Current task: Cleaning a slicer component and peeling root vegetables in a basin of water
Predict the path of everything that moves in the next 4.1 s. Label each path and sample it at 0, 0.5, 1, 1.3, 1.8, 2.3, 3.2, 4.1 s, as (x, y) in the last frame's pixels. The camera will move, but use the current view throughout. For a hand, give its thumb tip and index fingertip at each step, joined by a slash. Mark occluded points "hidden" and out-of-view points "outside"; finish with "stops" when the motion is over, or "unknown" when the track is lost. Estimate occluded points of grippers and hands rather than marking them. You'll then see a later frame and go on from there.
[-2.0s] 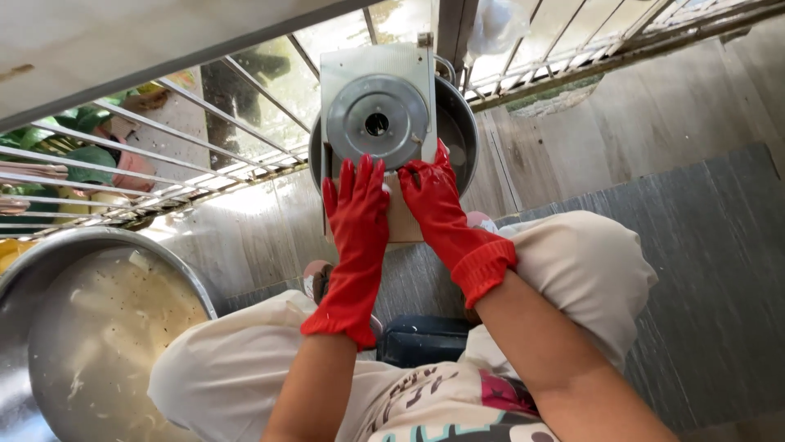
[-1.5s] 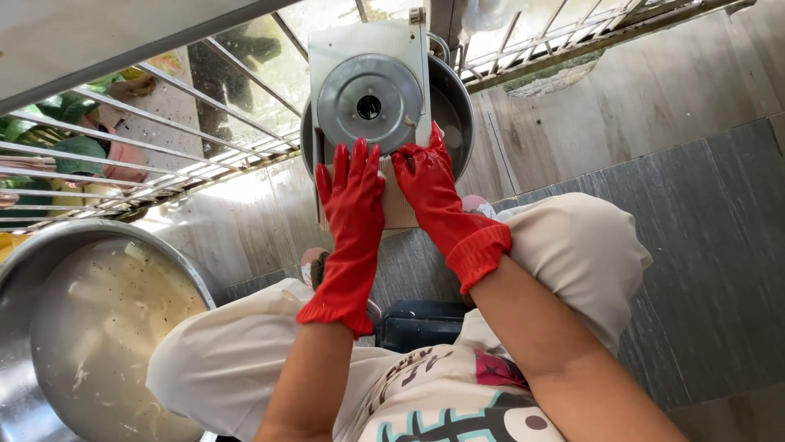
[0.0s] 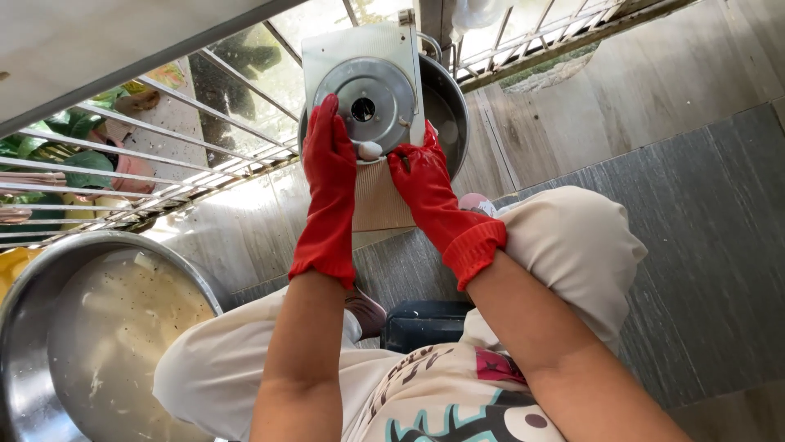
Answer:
left hand: (341, 120)/(332, 99) (366, 105)/(344, 76) (373, 116)/(353, 86) (370, 132)/(347, 103) (370, 107)/(347, 81) (394, 228)/(389, 195) (296, 227)/(313, 208) (166, 389)/(163, 379)
right hand: (389, 151)/(390, 151) (395, 160)/(395, 157) (392, 151)/(390, 150) (391, 149)/(391, 149) (392, 155)/(390, 154) (389, 187)/(381, 171) (306, 210)/(288, 194) (298, 214)/(292, 180)

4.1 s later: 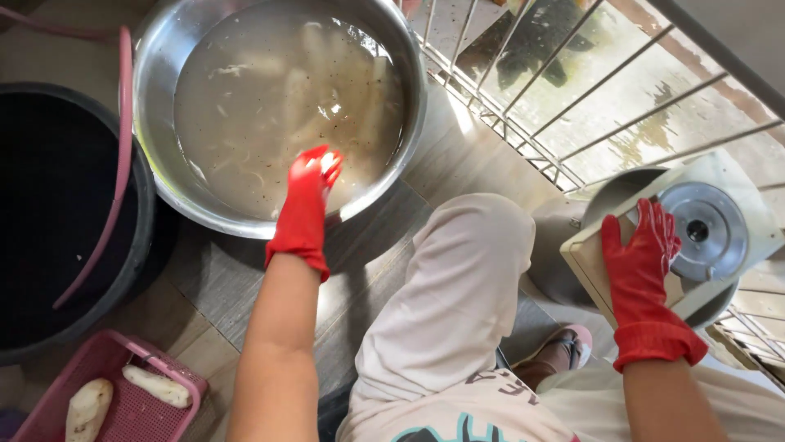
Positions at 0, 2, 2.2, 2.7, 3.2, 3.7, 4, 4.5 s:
metal Y-shaped peeler: (147, 360) (147, 360) (147, 360) (147, 360) (147, 360) (163, 356) (162, 347) (119, 264)
long white root vegetable: hidden (377, 124) (377, 124) (377, 124) (377, 124) (388, 99) (406, 115) (309, 159)
left hand: (321, 157)/(325, 148) (281, 261)/(260, 242) (202, 339)/(181, 338) (178, 375)/(186, 373) (175, 380)/(182, 387) (193, 364)/(193, 378) (187, 362)/(191, 376) (143, 316)/(149, 321)

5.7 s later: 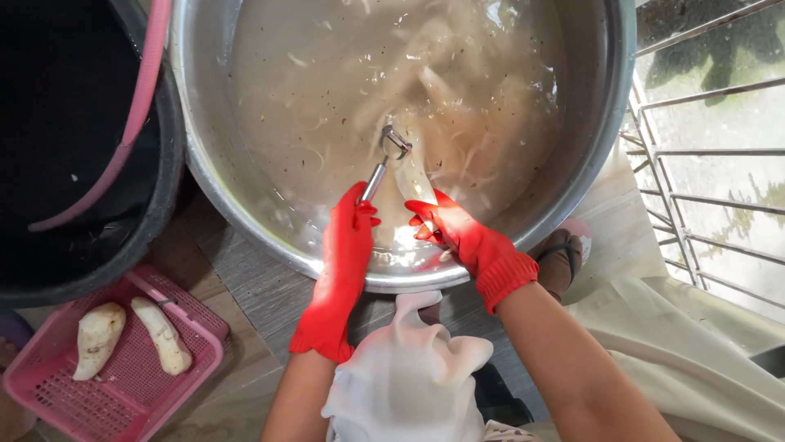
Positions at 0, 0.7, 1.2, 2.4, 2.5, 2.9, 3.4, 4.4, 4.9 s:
metal Y-shaped peeler: (384, 160) (369, 126) (331, 141) (400, 162) (397, 156) (409, 181) (371, 153) (375, 147) (400, 130)
long white root vegetable: (413, 174) (409, 161) (399, 161) (436, 182) (438, 183) (439, 188) (438, 177) (439, 214) (460, 192)
left hand: (359, 208)/(361, 184) (353, 173)/(345, 160) (329, 197)/(314, 178) (373, 184)/(383, 175) (363, 170)/(374, 175) (390, 146)/(364, 170) (342, 126)/(340, 123) (365, 161)/(374, 179) (384, 169)/(388, 187)
right hand: (410, 204)/(413, 197) (411, 209)/(425, 203) (395, 208)/(416, 179) (431, 217)/(430, 210) (439, 218)/(437, 211) (445, 227)/(443, 220) (450, 224)/(455, 226) (453, 208)/(423, 216) (452, 220)/(443, 200)

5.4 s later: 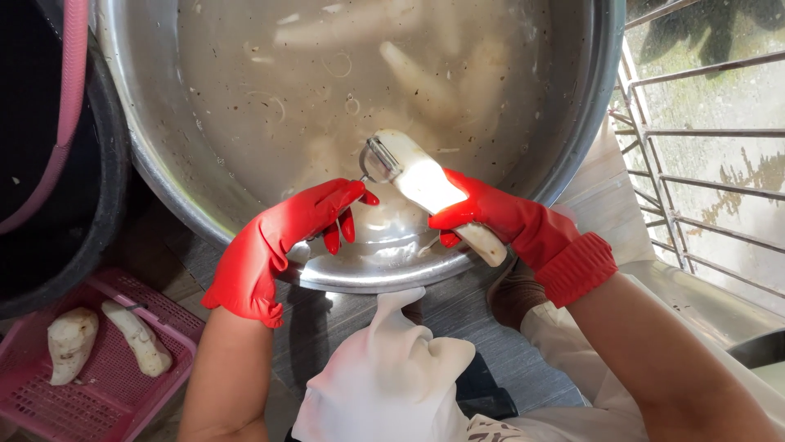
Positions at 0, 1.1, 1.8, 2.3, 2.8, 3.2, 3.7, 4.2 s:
metal Y-shaped peeler: (375, 166) (356, 161) (337, 155) (354, 171) (343, 161) (393, 191) (380, 180) (359, 162)
left hand: (350, 185)/(370, 204) (335, 128)/(311, 162) (318, 127)/(291, 160) (347, 139)/(326, 170) (326, 137)/(316, 161) (371, 146)/(347, 184) (356, 137)/(339, 174) (328, 127)/(317, 164)
right hand: (423, 222)/(417, 207) (417, 231)/(404, 173) (418, 246)/(402, 177) (417, 252)/(393, 185) (430, 242)/(410, 201) (431, 223)/(417, 219) (441, 213)/(423, 220) (459, 195)/(434, 212)

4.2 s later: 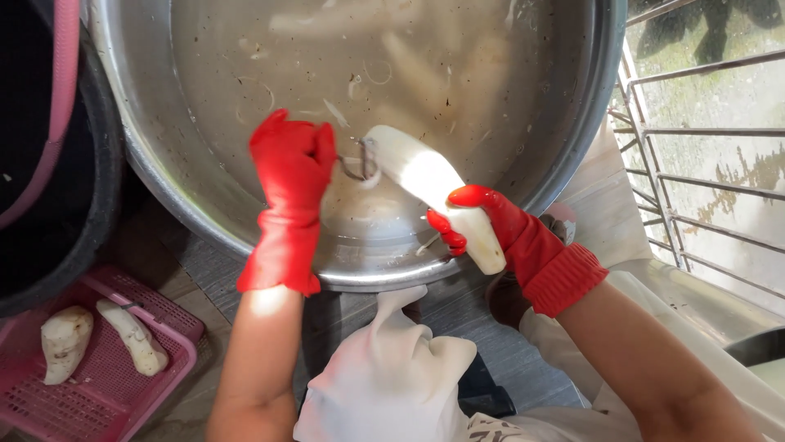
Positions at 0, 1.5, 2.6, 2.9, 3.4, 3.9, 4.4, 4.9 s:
metal Y-shaped peeler: (356, 160) (357, 145) (326, 150) (310, 146) (355, 162) (330, 146) (355, 166) (347, 142)
left hand: (324, 124)/(314, 162) (329, 100)/(312, 143) (293, 116)/(280, 154) (273, 116)/(273, 151) (337, 114)/(315, 153) (296, 108)/(288, 148) (332, 119)/(314, 159) (311, 110)/(308, 149)
right hand: (456, 194)/(431, 210) (413, 221)/(406, 154) (425, 223)/(409, 188) (432, 226)/(415, 200) (431, 218)/(410, 169) (438, 229)/(412, 184) (431, 220)/(407, 187) (447, 191)/(425, 199)

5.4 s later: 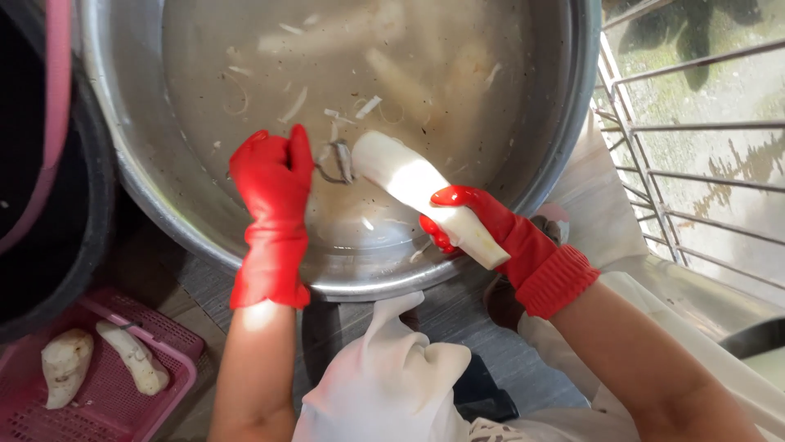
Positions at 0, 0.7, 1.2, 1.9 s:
metal Y-shaped peeler: (332, 162) (321, 157) (321, 163) (341, 251)
long white root vegetable: (429, 193) (430, 192) (427, 200) (406, 201)
left hand: (298, 131)/(292, 171) (289, 131)/(283, 170) (288, 142)/(282, 176) (333, 255)/(311, 228)
right hand: (443, 192)/(423, 214) (442, 179)/(424, 213) (435, 190)/(423, 222) (456, 221)/(449, 184)

